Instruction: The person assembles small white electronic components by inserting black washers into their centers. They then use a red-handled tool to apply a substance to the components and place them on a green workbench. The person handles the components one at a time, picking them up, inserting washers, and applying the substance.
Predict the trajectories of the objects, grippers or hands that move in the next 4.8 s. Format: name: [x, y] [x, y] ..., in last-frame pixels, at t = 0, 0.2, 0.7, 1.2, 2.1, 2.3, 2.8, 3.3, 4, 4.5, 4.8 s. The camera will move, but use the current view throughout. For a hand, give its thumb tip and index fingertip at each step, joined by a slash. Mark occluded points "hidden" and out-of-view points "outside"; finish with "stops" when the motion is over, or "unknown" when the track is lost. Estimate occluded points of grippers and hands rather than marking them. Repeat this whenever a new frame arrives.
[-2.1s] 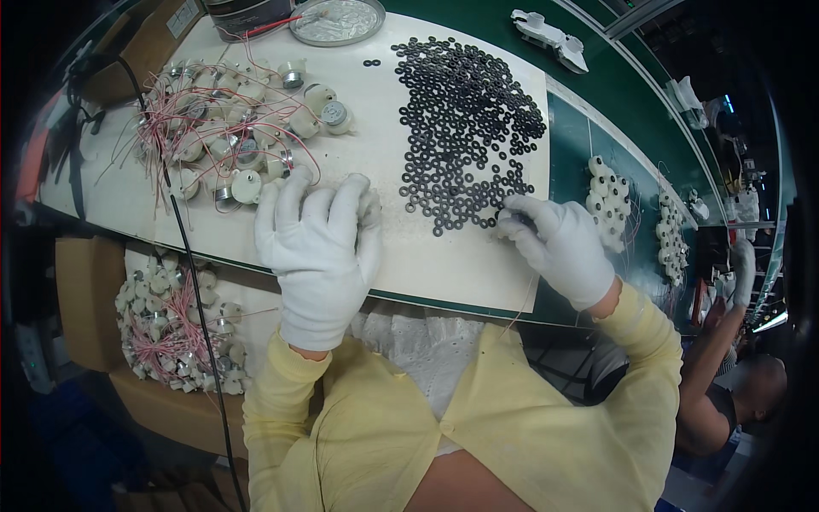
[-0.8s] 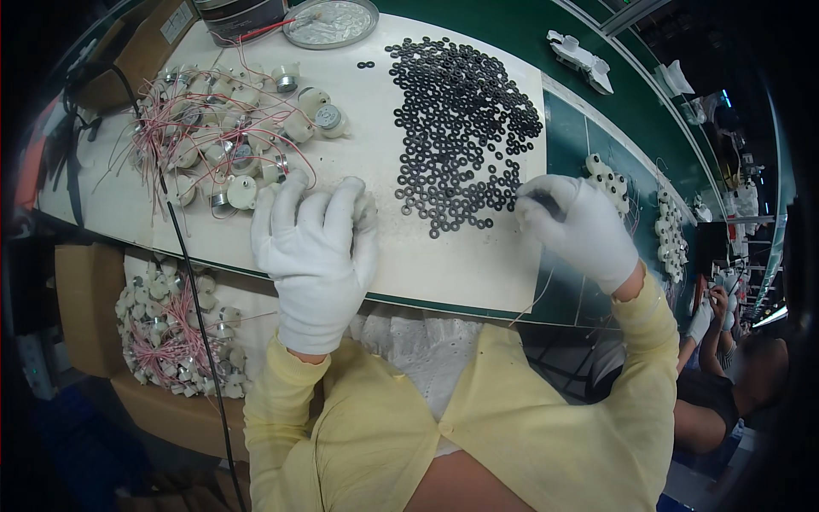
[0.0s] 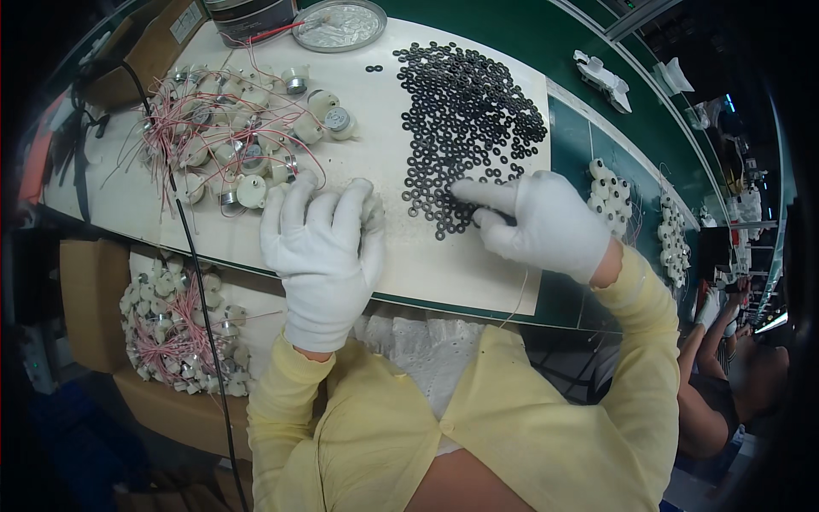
white round motor with pink wires: hidden hidden hidden [539, 231] [525, 218] [524, 232] [525, 252] [558, 248] [553, 241] [611, 268] [635, 276]
white round motor with pink wires: [371, 211] [371, 211] [371, 211] [371, 212] [374, 212] [373, 212] [373, 213] [366, 212] [358, 213] [370, 224] [370, 243]
left hand: [365, 213]/[363, 188] [366, 211]/[363, 189] [366, 213]/[364, 183] [365, 213]/[363, 189] [364, 216]/[364, 183] [363, 218]/[364, 183] [365, 216]/[363, 190] [360, 217]/[361, 182] [353, 210]/[355, 180] [355, 219]/[363, 187] [360, 235]/[363, 208]
right hand: [492, 214]/[472, 191] [494, 225]/[477, 204] [507, 215]/[492, 204] [539, 223]/[535, 216] [525, 218]/[527, 201] [523, 235]/[530, 219] [519, 252]/[532, 238] [574, 227]/[579, 214] [540, 255]/[562, 221] [597, 280]/[611, 252] [621, 283]/[634, 261]

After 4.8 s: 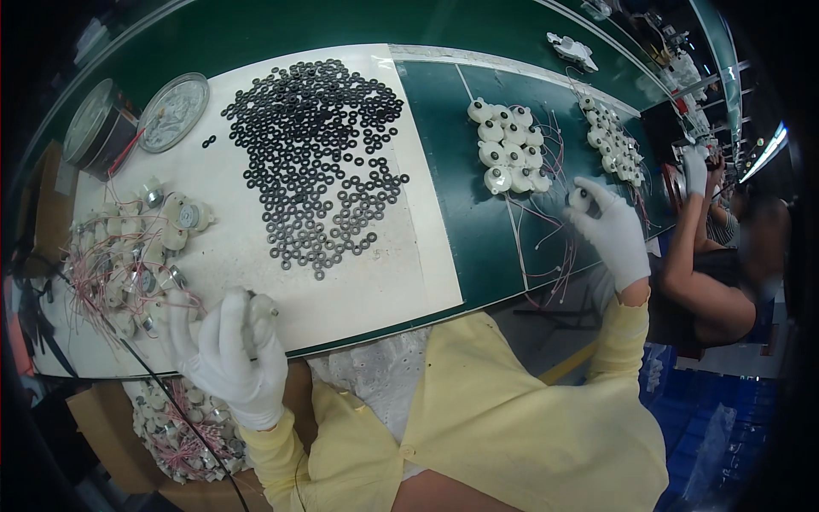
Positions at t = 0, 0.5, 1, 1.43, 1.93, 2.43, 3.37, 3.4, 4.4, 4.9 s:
white round motor with pink wires: [580, 200] [549, 165] [543, 157] stops
white round motor with pink wires: [261, 314] [199, 338] [160, 357] [269, 329] [352, 392] [555, 281] [405, 226] [401, 226] [401, 246] [454, 215]
left hand: [253, 308]/[236, 288] [177, 340]/[161, 309] [144, 374]/[126, 341] [251, 328]/[243, 281] [260, 344]/[220, 280] [180, 225]/[158, 192] [248, 251]/[238, 241] [250, 254]/[240, 244] [255, 260]/[241, 247] [249, 267]/[237, 246]
right hand: [566, 214]/[572, 184] [558, 175]/[551, 147] [531, 172]/[539, 128] [286, 356]/[228, 278] [383, 418]/[303, 364] [576, 259]/[537, 241] [419, 219]/[402, 198] [415, 220]/[397, 199] [406, 239]/[398, 228] [471, 208]/[467, 183]

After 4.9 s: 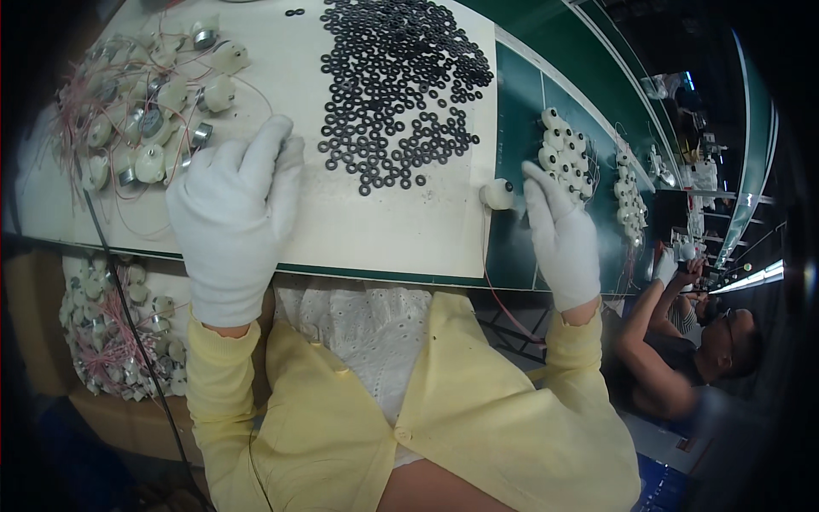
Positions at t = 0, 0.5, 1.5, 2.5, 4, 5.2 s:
white round motor with pink wires: [498, 195] [584, 218] hidden hidden hidden hidden
white round motor with pink wires: hidden hidden [266, 152] [618, 145] [498, 148] [492, 161]
left hand: [282, 152]/[283, 123] [261, 160]/[261, 117] [253, 156]/[247, 112] [278, 55]/[268, 26] [292, 160]/[278, 129] [289, 161]/[278, 129]
right hand: [519, 194]/[520, 172] [576, 229]/[580, 199] [607, 150]/[613, 112] [621, 177]/[534, 74] [506, 150]/[497, 131] [508, 169]/[498, 158]

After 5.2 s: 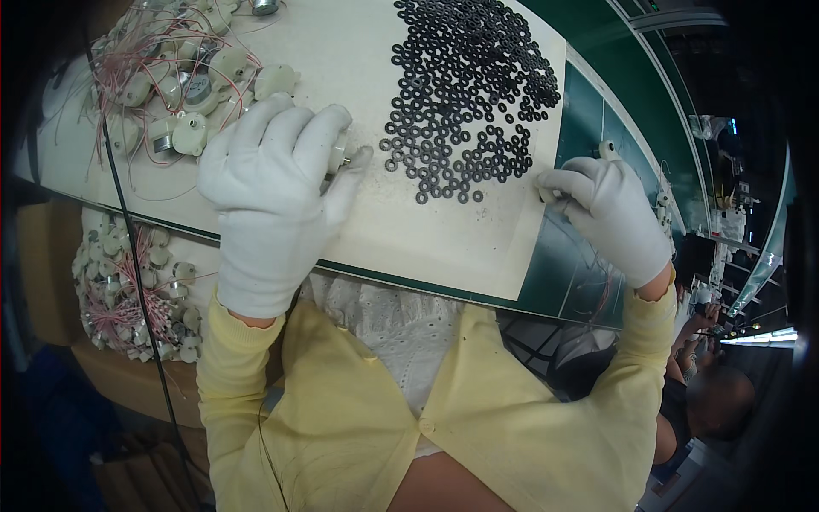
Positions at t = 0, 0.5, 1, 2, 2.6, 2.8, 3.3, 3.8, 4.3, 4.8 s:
white round motor with pink wires: [548, 188] [549, 191] [548, 182] [644, 193] [627, 182] [625, 181] [623, 187] [622, 186] [620, 180] hidden
white round motor with pink wires: [338, 154] [336, 153] [318, 151] [304, 153] [303, 152] [307, 153] [301, 153] [258, 121] [272, 143] hidden
left hand: [344, 151]/[338, 117] [343, 150]/[338, 115] [328, 148]/[328, 105] [311, 146]/[315, 117] [307, 147]/[314, 119] [310, 144]/[319, 117] [303, 147]/[311, 115] [258, 106]/[253, 48] [292, 119]/[290, 61] [339, 139]/[336, 99]
right hand: [558, 196]/[551, 183] [553, 202]/[556, 191] [563, 269]/[568, 244] [636, 197]/[635, 182] [638, 201]/[635, 162] [640, 178]/[637, 167] [630, 185]/[619, 179] [630, 186]/[628, 178] [636, 173]/[638, 157] [611, 37]/[607, 2]

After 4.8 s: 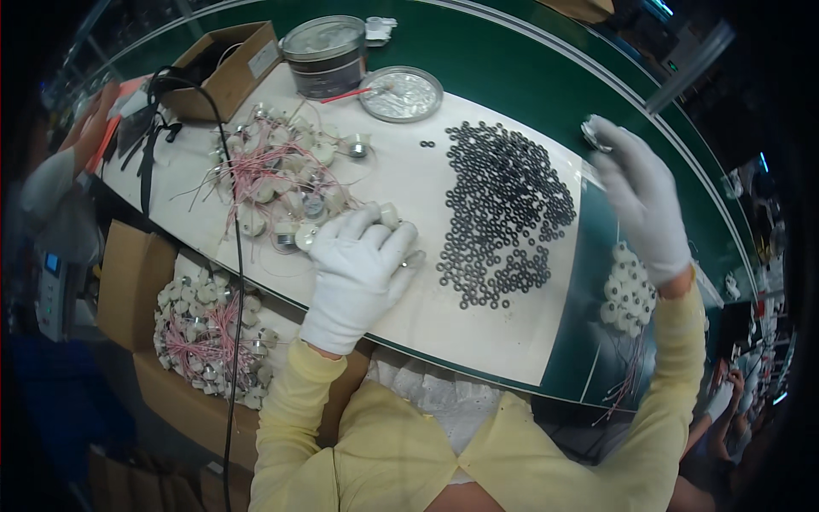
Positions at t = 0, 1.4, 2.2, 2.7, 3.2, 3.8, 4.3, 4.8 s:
red-handled brush: [349, 93] [427, 72] [434, 74] [445, 74] [519, 95] [424, 66] [422, 86] [582, 143]
left hand: [411, 258]/[410, 230] [425, 268]/[416, 235] [423, 268]/[416, 235] [424, 269]/[416, 235] [418, 262]/[414, 233] [417, 260]/[412, 232] [420, 260]/[413, 232] [407, 257]/[407, 233]
right hand: [593, 159]/[590, 126] [429, 50]/[425, 63] [437, 51]/[433, 66] [457, 52]/[449, 64] [564, 71]/[531, 76] [428, 66]/[425, 70] [429, 63]/[421, 77] [639, 141]/[613, 136]

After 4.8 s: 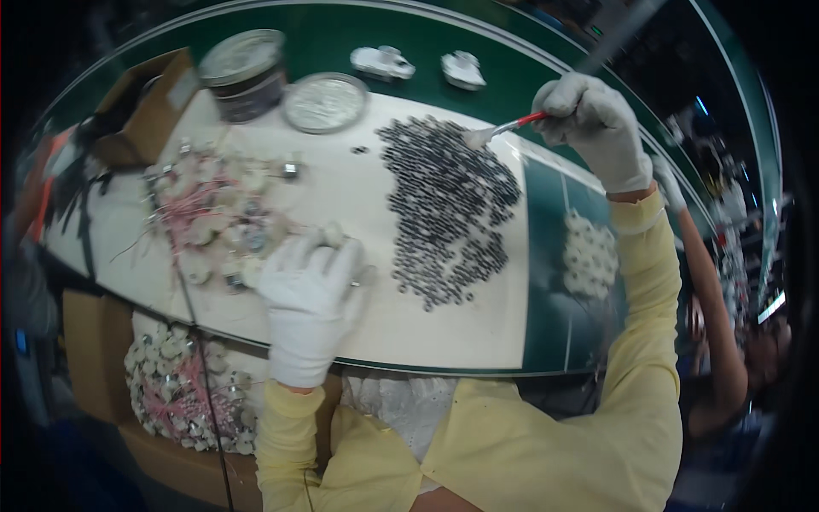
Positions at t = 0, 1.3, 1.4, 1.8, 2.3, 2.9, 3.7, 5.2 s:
red-handled brush: [520, 123] [596, 220] [596, 221] [596, 223] [614, 237] [627, 237] [623, 232] [629, 242]
left hand: [358, 273]/[353, 248] [324, 276]/[329, 246] [324, 274]/[328, 246] [322, 274]/[328, 245] stops
right hand: [578, 111]/[551, 110] [624, 229]/[610, 220] [623, 229]/[609, 221] [624, 232]/[609, 223] [636, 248]/[623, 238] [647, 251]/[637, 239] [647, 229]/[631, 223] [651, 240]/[635, 234]

